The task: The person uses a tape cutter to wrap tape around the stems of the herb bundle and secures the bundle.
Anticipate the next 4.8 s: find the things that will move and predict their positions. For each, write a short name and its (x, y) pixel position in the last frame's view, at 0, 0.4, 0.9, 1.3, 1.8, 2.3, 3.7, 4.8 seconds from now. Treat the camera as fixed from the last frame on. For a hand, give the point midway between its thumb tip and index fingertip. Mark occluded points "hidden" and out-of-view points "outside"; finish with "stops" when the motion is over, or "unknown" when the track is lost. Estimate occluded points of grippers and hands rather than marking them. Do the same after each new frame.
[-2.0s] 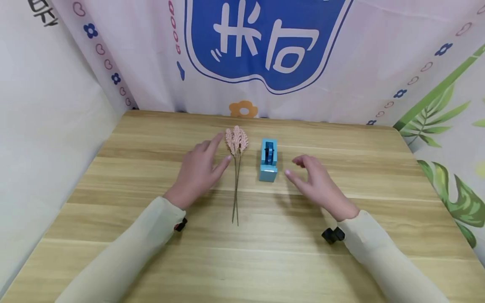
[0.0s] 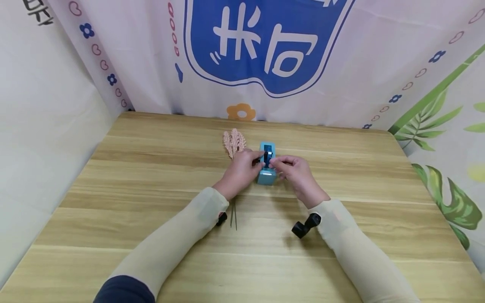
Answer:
strip of clear tape: hidden hidden (269, 169) (268, 172) (269, 173) (270, 178) (269, 188) (272, 201)
right hand: (264, 162) (264, 162) (264, 167) (262, 172) (263, 179) (262, 187) (263, 201) (264, 214)

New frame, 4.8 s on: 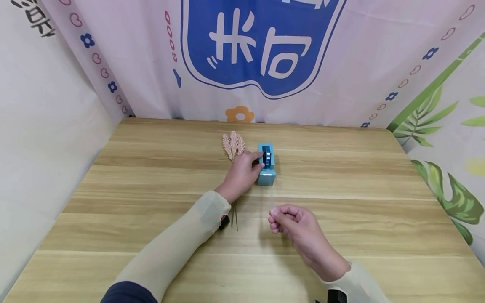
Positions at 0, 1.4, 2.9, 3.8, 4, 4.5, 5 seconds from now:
pink herb bundle with thin stems: (233, 147) (233, 147) (237, 155) (238, 142) (238, 143) (235, 150) (228, 176)
left hand: (258, 159) (244, 158) (225, 177) (216, 161) (215, 161) (205, 171) (192, 194)

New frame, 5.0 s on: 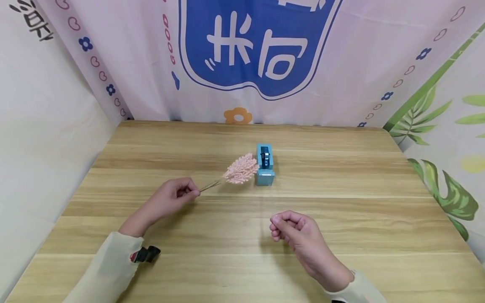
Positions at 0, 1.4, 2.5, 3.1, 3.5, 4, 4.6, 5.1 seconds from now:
pink herb bundle with thin stems: (227, 177) (264, 203) (295, 206) (299, 210) stops
left hand: (192, 195) (224, 211) (253, 211) (257, 214) (259, 216) (259, 215) (260, 214) (264, 212)

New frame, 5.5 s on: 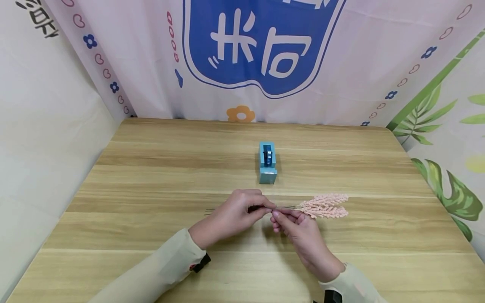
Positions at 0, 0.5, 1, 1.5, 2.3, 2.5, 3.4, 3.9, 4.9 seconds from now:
pink herb bundle with thin stems: (303, 208) (303, 208) (305, 208) (321, 206) (322, 207) (322, 207) (323, 206) (331, 210) (331, 208)
right hand: (266, 213) (263, 215) (258, 240) (268, 217) (268, 210) stops

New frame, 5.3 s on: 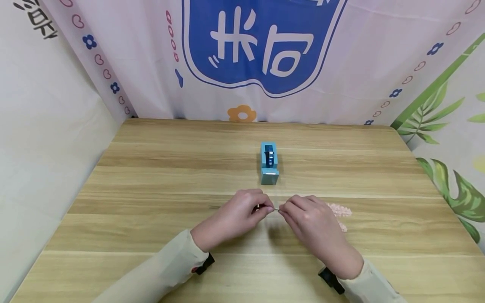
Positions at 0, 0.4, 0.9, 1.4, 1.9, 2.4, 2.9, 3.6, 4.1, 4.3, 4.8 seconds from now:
pink herb bundle with thin stems: (336, 211) (335, 210) (335, 209) (333, 207) (333, 206) (334, 209) (332, 210) (332, 207) (330, 204) stops

